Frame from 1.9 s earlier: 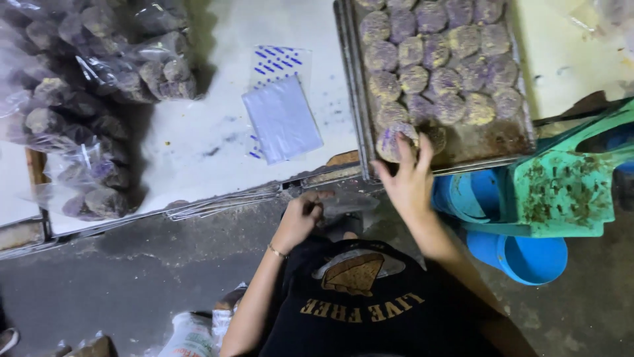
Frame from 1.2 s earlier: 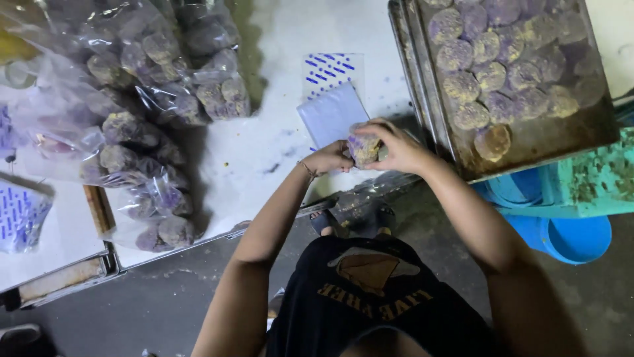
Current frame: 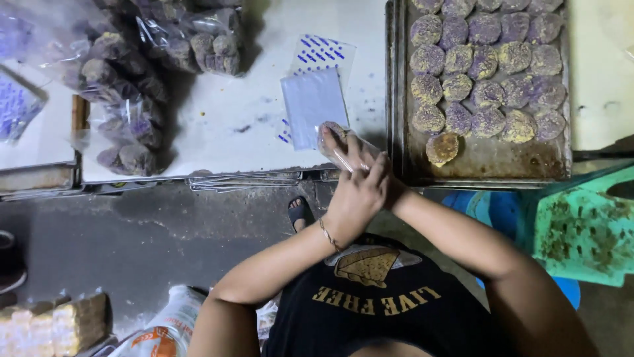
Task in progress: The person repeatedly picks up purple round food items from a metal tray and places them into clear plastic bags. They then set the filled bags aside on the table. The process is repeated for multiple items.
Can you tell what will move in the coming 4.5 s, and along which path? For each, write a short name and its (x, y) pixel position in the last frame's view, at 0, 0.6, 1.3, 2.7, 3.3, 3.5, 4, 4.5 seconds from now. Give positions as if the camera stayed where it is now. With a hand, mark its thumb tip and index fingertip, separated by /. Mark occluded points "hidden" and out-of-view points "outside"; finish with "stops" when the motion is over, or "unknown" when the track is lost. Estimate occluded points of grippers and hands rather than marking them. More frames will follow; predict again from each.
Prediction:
clear plastic bag: (342, 149) (359, 176) (342, 142) (181, 45) (180, 62) stops
clear plastic bag: hidden hidden hidden hidden (322, 112) (325, 141) (367, 191) (342, 190)
stack of purple pastries: (340, 146) (359, 173) (339, 143) hidden hidden hidden hidden hidden
pair of purple pastries: (427, 104) (427, 104) (434, 76) hidden hidden hidden hidden hidden
left hand: (375, 181)/(388, 166) (342, 171)/(349, 170) (323, 131)/(333, 122) (173, 65)/(157, 27) (311, 125)/(309, 119) (325, 147)/(333, 121) (345, 164)/(352, 165) (316, 179)/(325, 175)
right hand: (336, 150)/(319, 129) (361, 171)/(361, 162) (422, 89)/(434, 58) (352, 125)/(351, 115) (337, 103)/(337, 101) (340, 138)/(336, 136) (421, 190)/(416, 186) (541, 143)/(545, 120)

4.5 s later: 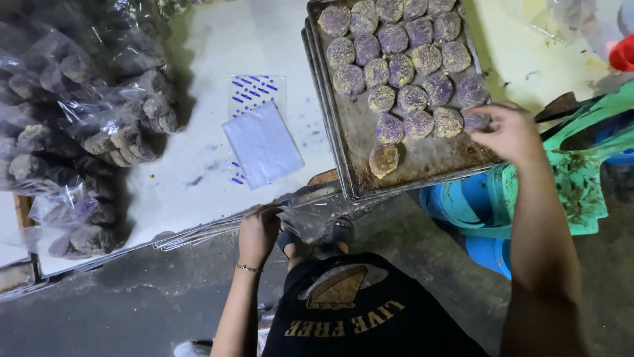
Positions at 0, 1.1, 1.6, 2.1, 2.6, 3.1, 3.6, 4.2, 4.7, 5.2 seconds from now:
clear plastic bag: (302, 220) (287, 209) (284, 193) (285, 181) (271, 172) (306, 199) (288, 180) (210, 193) (105, 146) (113, 168)
stack of purple pastries: (384, 160) (384, 160) (355, 157) (295, 176) (273, 169) (309, 199) (295, 181) hidden hidden hidden
pair of purple pastries: hidden hidden (365, 110) (365, 110) (365, 110) (380, 118) (278, 153) hidden hidden hidden
left hand: (275, 217)/(283, 210) (261, 204)/(274, 198) (266, 192)/(284, 177) (275, 172)/(287, 151) (285, 201)/(294, 172) (291, 201)/(297, 167) (272, 183)/(278, 152) (212, 193)/(214, 189) (120, 157)/(113, 153) (271, 151)/(273, 148)
right hand: (469, 135)/(466, 112) (386, 130)/(402, 116) (330, 171)/(342, 135) (295, 181)/(292, 175) (281, 198)/(275, 184) (372, 132)/(372, 98) (279, 159)/(284, 124) (201, 181)/(205, 183) (321, 147)/(318, 147) (272, 152)/(268, 135)

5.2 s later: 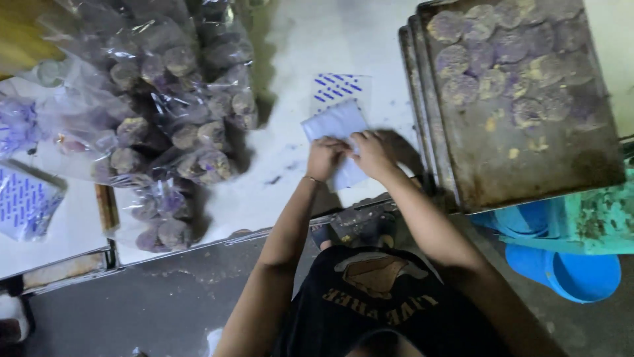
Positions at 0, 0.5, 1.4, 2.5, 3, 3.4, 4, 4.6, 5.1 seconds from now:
clear plastic bag: (345, 159) (419, 195) (402, 214) (396, 189) (369, 177) (391, 170) (394, 179) (337, 190) (195, 193)
stack of purple pastries: (527, 112) (527, 112) (527, 112) (501, 133) (366, 170) (394, 168) (395, 182) hidden hidden
pair of purple pastries: (456, 75) (456, 75) (456, 75) (456, 75) (456, 75) (456, 75) (409, 132) hidden hidden
left hand: (346, 153)/(350, 150) (405, 177)/(403, 185) (370, 212)/(379, 201) (379, 184)/(395, 169) (374, 178)/(374, 168) (376, 179)/(379, 150) (375, 188)/(377, 155) (325, 187)/(326, 181) (189, 189)/(186, 196)
right hand: (352, 156)/(351, 137) (437, 146)/(436, 155) (579, 108)/(607, 85) (479, 154)/(526, 114) (381, 177)/(372, 179) (410, 141)/(397, 144) (412, 136)/(413, 108) (345, 191)/(339, 171) (355, 147)/(346, 134)

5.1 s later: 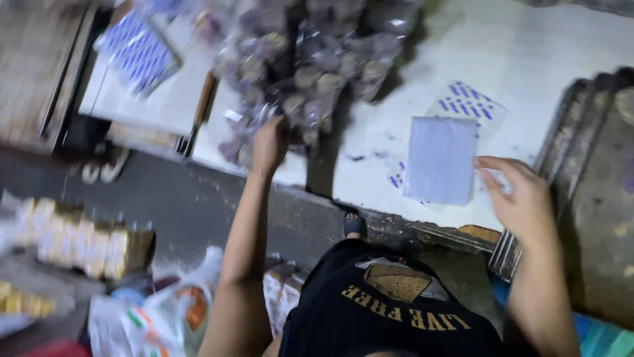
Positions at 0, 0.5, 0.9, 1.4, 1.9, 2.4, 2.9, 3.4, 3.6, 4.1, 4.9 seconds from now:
clear plastic bag: hidden (441, 181) (528, 286) (498, 237) (493, 235) (488, 240) (501, 235) (470, 221) (501, 226) (534, 213) (502, 196)
stack of purple pastries: outside outside outside outside (607, 228) (607, 228) (610, 228) (457, 202) (470, 203) (514, 205) (490, 198)
pair of purple pastries: outside outside outside outside outside outside outside outside outside outside (494, 187)
left hand: (290, 128)/(284, 133) (437, 175)/(437, 172) (515, 204)/(506, 215) (470, 211)/(484, 202) (464, 211)/(479, 207) (464, 199)/(481, 203) (495, 202)/(519, 199) (470, 207)/(481, 186) (500, 223)/(519, 190) (510, 212)/(523, 181) (481, 186)/(498, 162)
right hand: (484, 178)/(480, 161) (449, 182)/(454, 176) (590, 184)/(571, 206) outside outside outside (609, 237)/outside (478, 213)/(460, 205) (489, 211)/(470, 203) outside (515, 203)/(491, 181)

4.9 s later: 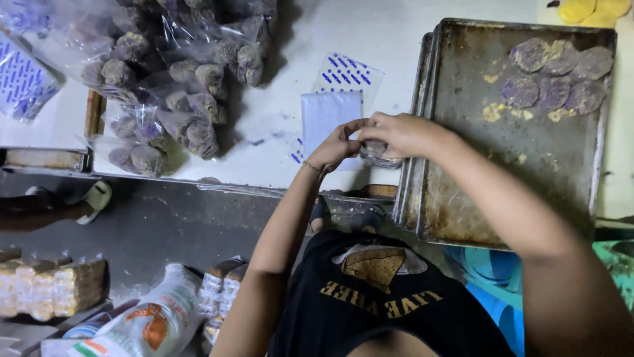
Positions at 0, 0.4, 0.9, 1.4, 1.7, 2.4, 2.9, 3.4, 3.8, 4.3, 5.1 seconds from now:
clear plastic bag: (376, 152) (377, 149) (374, 156) (370, 161) (376, 168) (295, 117) (239, 83) stops
clear plastic bag: hidden hidden hidden hidden hidden hidden hidden (355, 142) (436, 217) (395, 220) (380, 207)
stack of purple pastries: (520, 91) (520, 91) (520, 91) (520, 91) (520, 91) (520, 91) (520, 91) (520, 91) (520, 91) (529, 81) (485, 135)
left hand: (359, 147)/(372, 123) (371, 137)/(383, 115) (387, 131)/(404, 118) (382, 146)/(401, 130) (384, 148)/(407, 136) (273, 106)/(276, 107) (321, 146)/(322, 147) (340, 132)/(356, 126) (437, 158)/(438, 157) (377, 181)/(388, 171) (359, 168)/(384, 163)
right hand: (386, 156)/(361, 140) (370, 149)/(367, 130) (377, 156)/(381, 140) (374, 147)/(374, 142) (388, 167)/(391, 156) (343, 137)/(340, 126) (356, 141)/(352, 134) (363, 139)/(363, 132) (446, 178)/(445, 187) (515, 101)/(515, 90) (593, 92)/(633, 75)

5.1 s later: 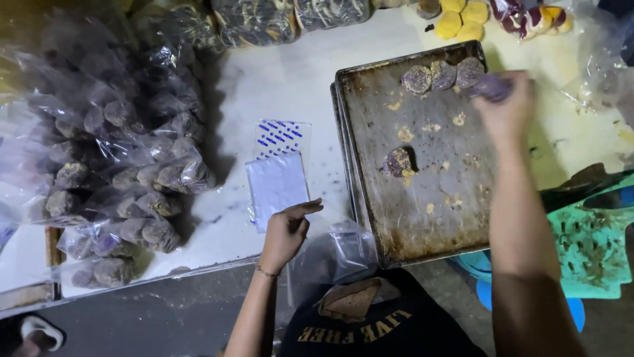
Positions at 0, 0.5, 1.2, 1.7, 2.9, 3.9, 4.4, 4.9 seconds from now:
metal baking tray: (426, 154) (426, 154) (426, 154) (426, 154) (426, 154) (426, 154) (425, 164) (246, 166)
clear plastic bag: (332, 253) (380, 248) (372, 219) (365, 211) (390, 184) (194, 206) (182, 203) (182, 203)
stack of purple pastries: (399, 162) (399, 162) (386, 180) (391, 185) (400, 171) hidden hidden hidden
pair of purple pastries: (429, 77) (429, 77) (429, 77) (429, 77) (391, 139) hidden hidden hidden
left hand: (303, 222)/(323, 211) (348, 221)/(372, 213) (373, 200)/(388, 177) (383, 181)/(400, 163) (392, 161)/(394, 127) (212, 223)/(209, 217) (380, 250)/(379, 249) (174, 318)/(187, 306)
right hand: (477, 98)/(500, 77) (454, 84)/(476, 51) (407, 197)/(379, 183) (408, 203)/(383, 186) (404, 170)/(389, 135) (227, 198)/(216, 186) unknown

